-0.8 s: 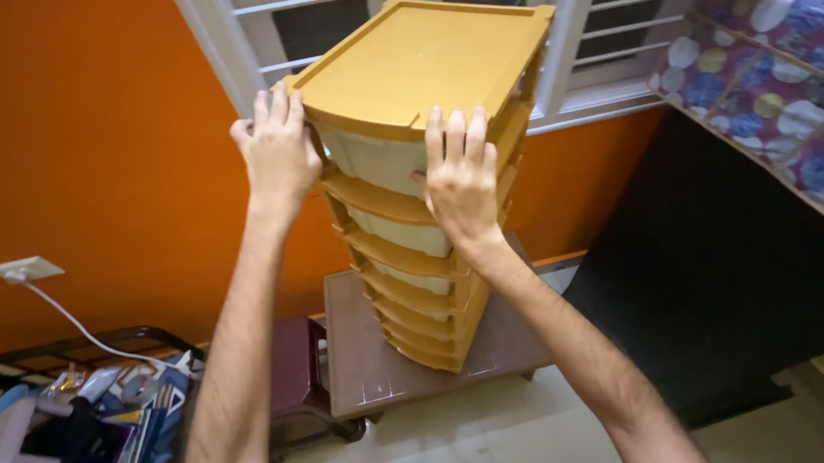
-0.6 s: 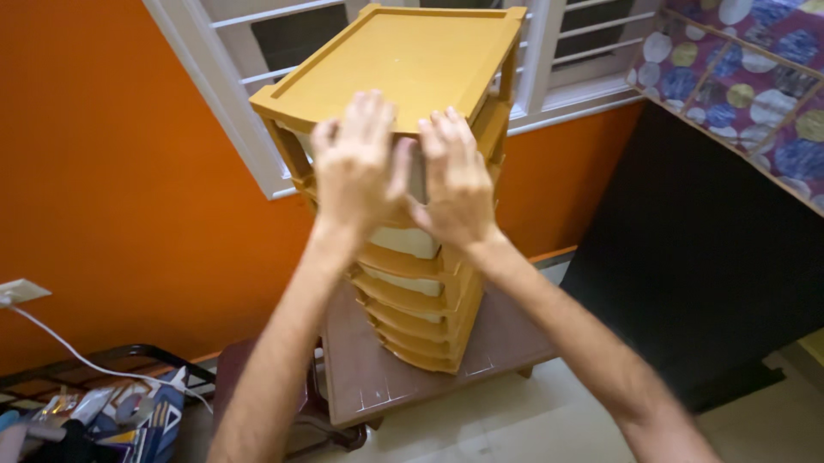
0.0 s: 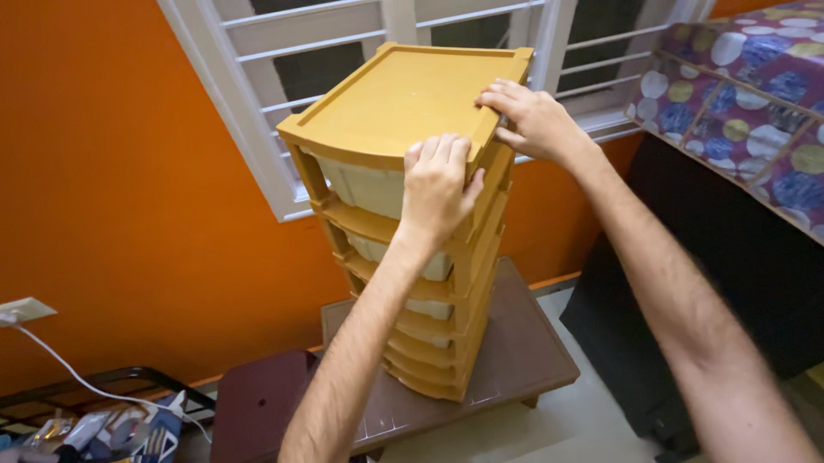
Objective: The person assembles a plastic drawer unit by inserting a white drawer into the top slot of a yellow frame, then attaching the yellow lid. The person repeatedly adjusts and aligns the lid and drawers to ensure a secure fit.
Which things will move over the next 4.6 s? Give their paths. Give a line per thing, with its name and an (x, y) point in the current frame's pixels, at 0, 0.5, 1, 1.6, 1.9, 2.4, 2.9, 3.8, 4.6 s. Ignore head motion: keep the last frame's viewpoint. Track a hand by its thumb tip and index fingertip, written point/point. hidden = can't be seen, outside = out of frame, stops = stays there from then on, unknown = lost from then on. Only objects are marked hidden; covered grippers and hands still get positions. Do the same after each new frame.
yellow plastic drawer unit: (420, 244) (417, 238) (410, 236) (409, 232) (421, 228) (422, 230) (426, 232) (422, 227) (418, 228)
left hand: (481, 173)/(469, 142) (464, 180)/(451, 141) (322, 124)/(321, 125) (380, 149)/(355, 141) (405, 165)/(373, 133) (404, 170)/(376, 135) (414, 169)/(385, 133) (402, 170)/(373, 136) (399, 171)/(370, 137)
right hand: (496, 132)/(483, 103) (490, 133)/(480, 100) (392, 171)/(410, 141) (476, 135)/(475, 123) (503, 116)/(501, 107) (496, 128)/(505, 106) (507, 134)/(512, 109) (494, 135)/(504, 106) (490, 137)/(502, 109)

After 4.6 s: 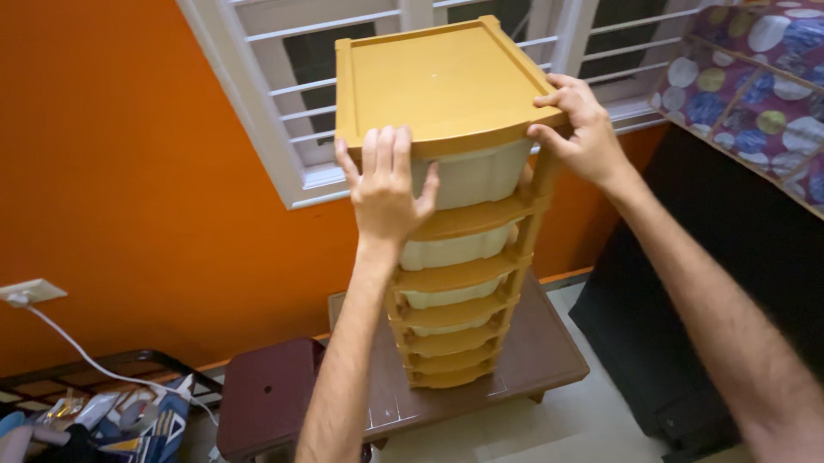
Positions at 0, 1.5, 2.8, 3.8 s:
left hand: (431, 165)/(402, 129) (419, 157)/(393, 134) (447, 158)/(418, 144) (404, 144)/(396, 141)
right hand: (528, 132)/(541, 101) (530, 129)/(544, 100) (541, 110)/(538, 86) (454, 159)/(487, 112)

